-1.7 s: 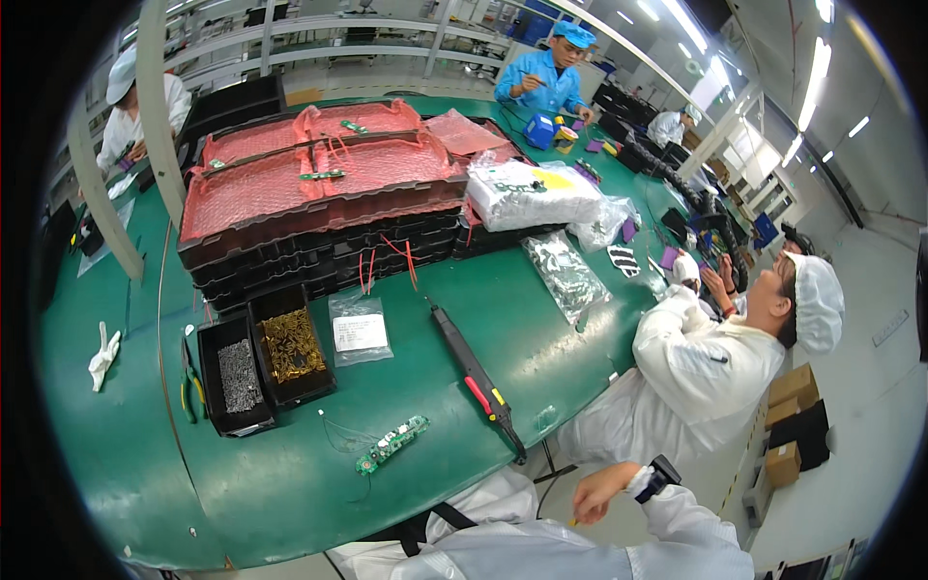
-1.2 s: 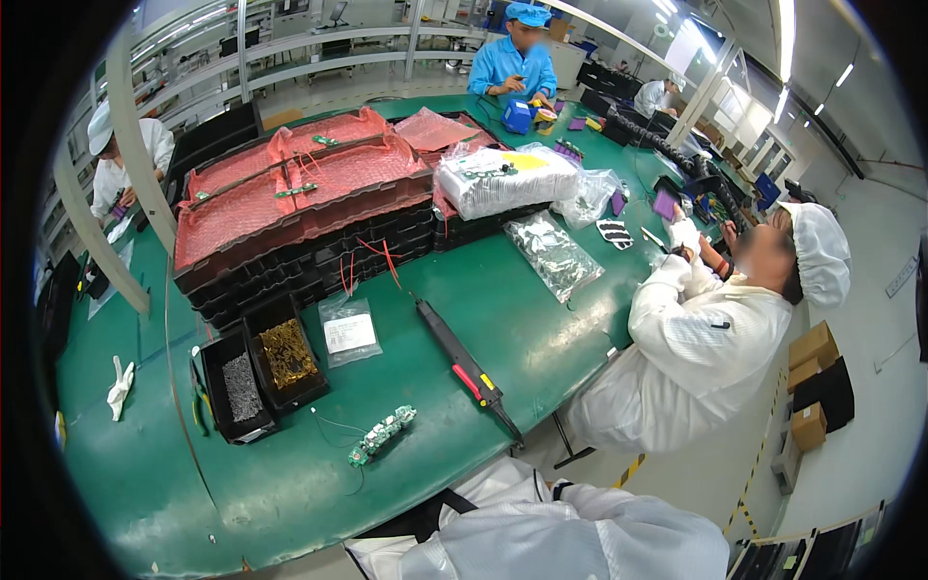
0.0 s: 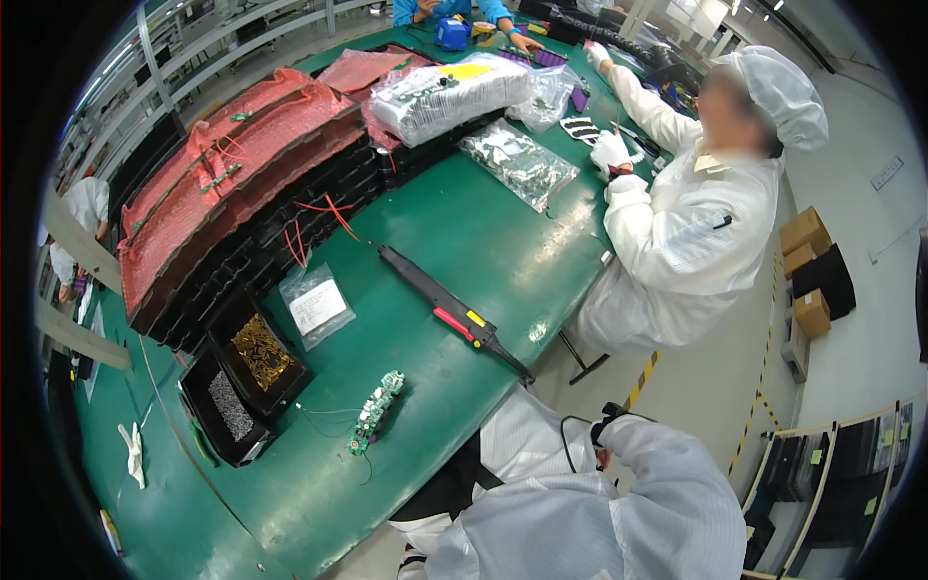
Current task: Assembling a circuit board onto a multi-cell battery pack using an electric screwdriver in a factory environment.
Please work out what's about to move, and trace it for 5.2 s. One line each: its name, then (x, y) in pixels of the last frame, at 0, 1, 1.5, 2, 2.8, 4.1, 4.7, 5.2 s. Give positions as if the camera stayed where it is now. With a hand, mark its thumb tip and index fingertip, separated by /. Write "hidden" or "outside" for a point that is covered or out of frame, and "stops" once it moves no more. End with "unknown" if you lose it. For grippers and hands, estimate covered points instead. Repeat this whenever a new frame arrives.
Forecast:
small brass standoff: hidden hidden hidden hidden hidden hidden (319, 351) (414, 377)
left hand: (389, 524)/(389, 523) (357, 497)/(345, 486) (369, 484)/(386, 478) (400, 539)/(401, 532) (395, 443)/(341, 424) (382, 417)/(364, 403) stops
right hand: (572, 440)/(585, 426) (606, 440)/(615, 425) (619, 495)/(604, 496) (678, 484)/(671, 487) (395, 254)/(385, 246) (276, 338)/(272, 336) (339, 347)/(326, 337) (432, 364)/(415, 366)

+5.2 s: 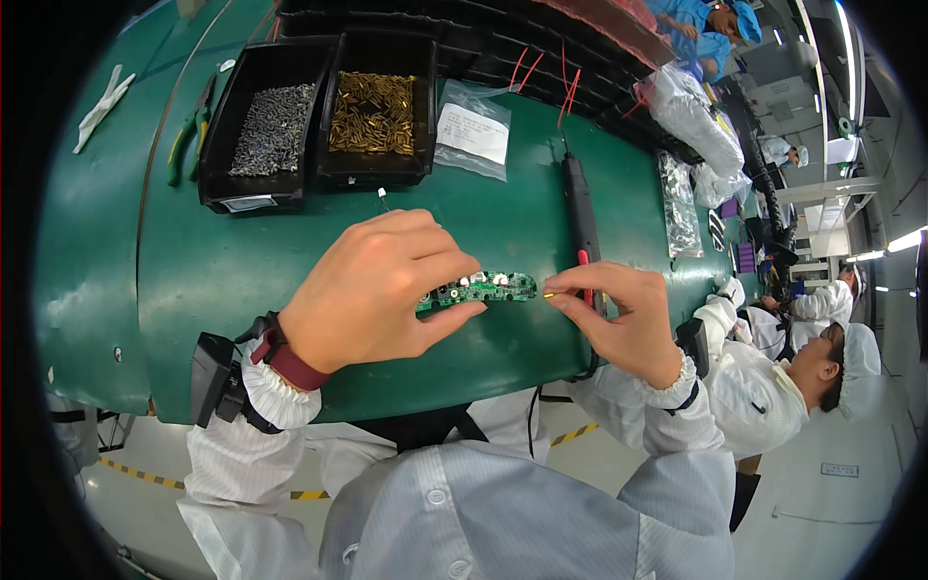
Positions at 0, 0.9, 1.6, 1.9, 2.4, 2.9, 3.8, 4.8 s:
right hand: (562, 298)/(553, 285) (558, 305)/(553, 294) (562, 302)/(550, 297) (555, 300)/(551, 298) (550, 305)/(556, 295) (556, 300)/(558, 291) (371, 125)/(365, 117) (564, 289)/(549, 275)

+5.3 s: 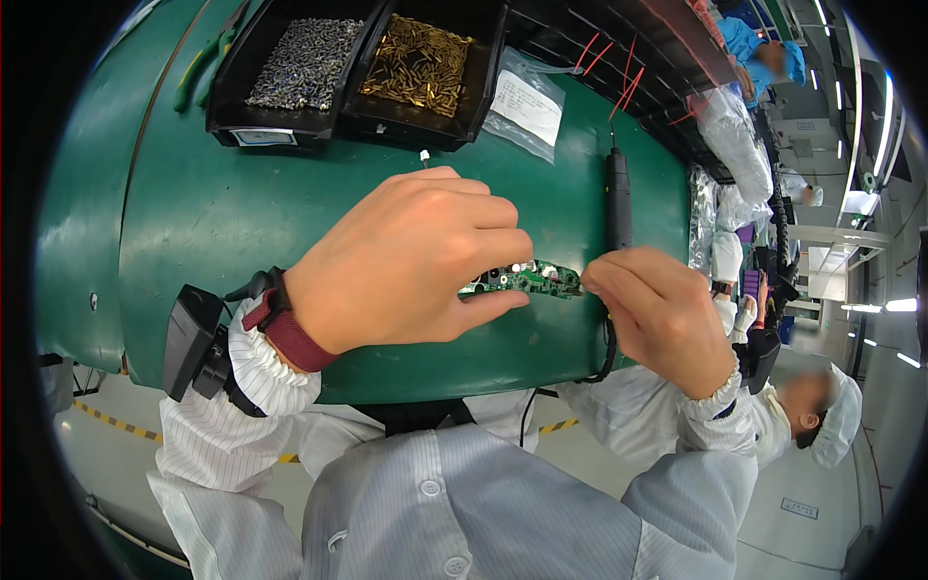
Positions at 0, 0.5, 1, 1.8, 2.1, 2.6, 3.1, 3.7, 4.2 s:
right hand: (614, 295)/(598, 276) (602, 295)/(600, 284) (584, 286)/(605, 278) (600, 299)/(596, 285) (597, 299)/(602, 290) (596, 298)/(606, 290) (577, 290)/(607, 289) (574, 286)/(604, 286) (603, 280)/(620, 280)

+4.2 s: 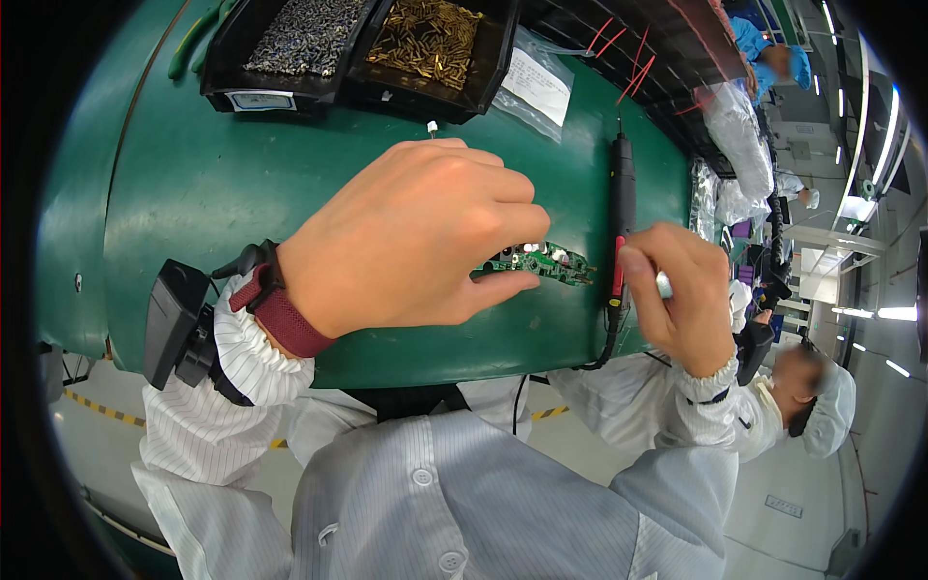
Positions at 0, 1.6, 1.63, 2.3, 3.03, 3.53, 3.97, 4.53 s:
purple battery pack with green circuit board: (534, 261) (520, 264) (522, 264) (517, 257) (513, 257) (515, 256) (515, 254) (511, 261)
left hand: (506, 277)/(516, 240) (510, 287)/(510, 254) (511, 286)/(509, 253) (503, 273)/(505, 242) (501, 275)/(501, 244) stops
right hand: (613, 261)/(630, 262) (569, 291)/(582, 285) (565, 288)/(582, 282) (569, 287)/(579, 279) (573, 282)/(581, 273) (561, 275)/(586, 268) (565, 277)/(584, 270) (556, 273)/(594, 250)

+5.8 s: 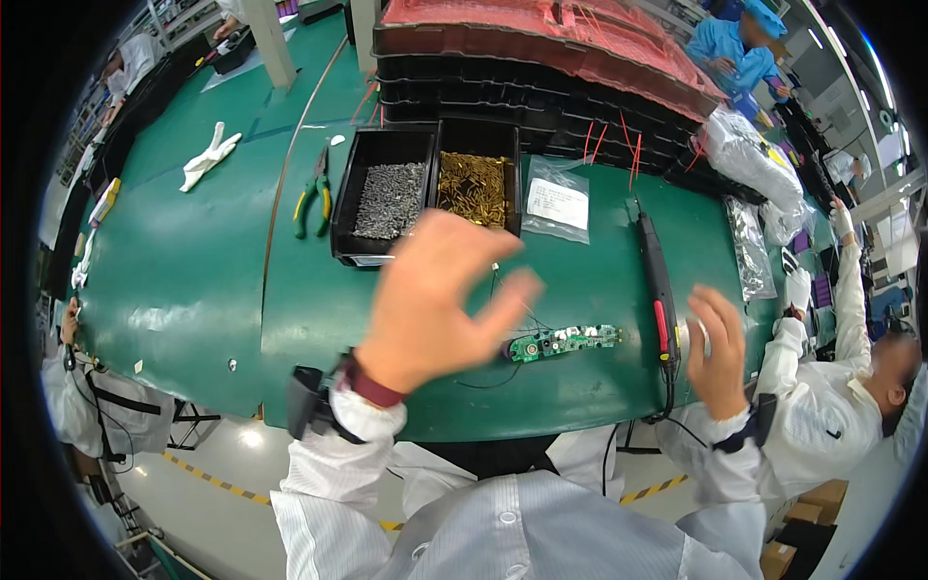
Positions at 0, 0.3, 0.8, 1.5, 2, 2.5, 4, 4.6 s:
black electric screwdriver: (660, 293) (644, 301) (695, 311) (711, 268) (659, 253) (699, 299) (608, 332) (574, 337)
small silver screw: hidden hidden hidden hidden (425, 206) (497, 256) (492, 291) (493, 318)
left hand: (518, 277)/(508, 247) (363, 229)/(370, 204) (359, 218)/(366, 202) (379, 206)/(381, 184) (416, 205)/(410, 186) (488, 261)/(475, 225) (478, 294)/(432, 273) (478, 300)/(472, 268)
right hand: (696, 327)/(690, 301) (649, 311)/(620, 294) (655, 319)/(677, 317) (828, 368)/(800, 338) (811, 364)/(780, 328) (834, 429)/(810, 388) (751, 496)/(731, 428) (779, 461)/(753, 401)

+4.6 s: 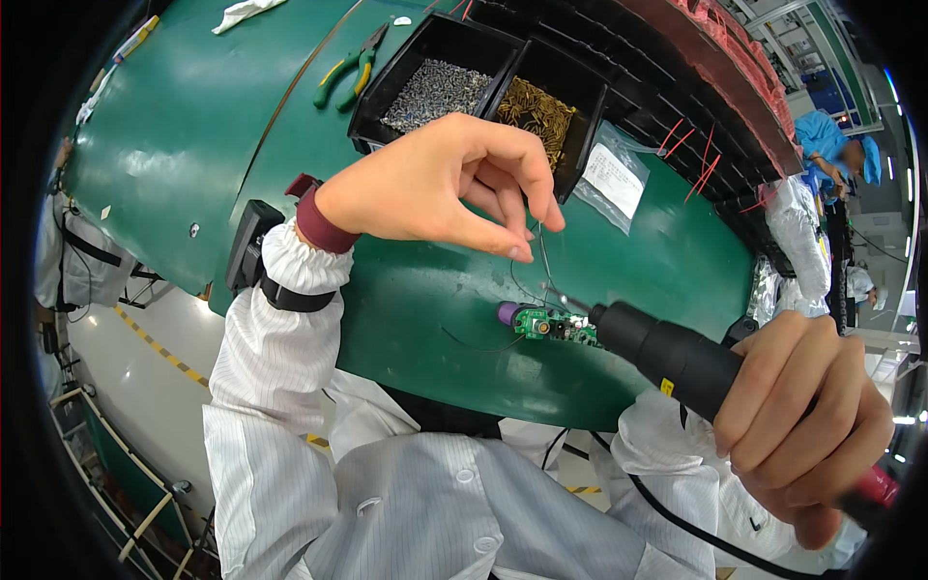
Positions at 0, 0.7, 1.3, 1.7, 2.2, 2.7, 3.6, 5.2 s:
black electric screwdriver: (732, 394) (698, 388) (694, 385) (685, 356) (666, 363) (675, 384) (744, 409) (698, 368)
left hand: (522, 253)/(531, 214) (516, 309)/(539, 293) (520, 310)/(536, 297) (521, 307)/(534, 298) (523, 307)/(535, 301) (526, 266)/(540, 239) (514, 305)/(497, 204) (500, 286)/(457, 194)
right hand: (781, 566)/(779, 500) outside/(774, 496) (769, 548)/(783, 474) (774, 521)/(775, 453) (773, 512)/(765, 461) (815, 530)/(804, 500) unknown

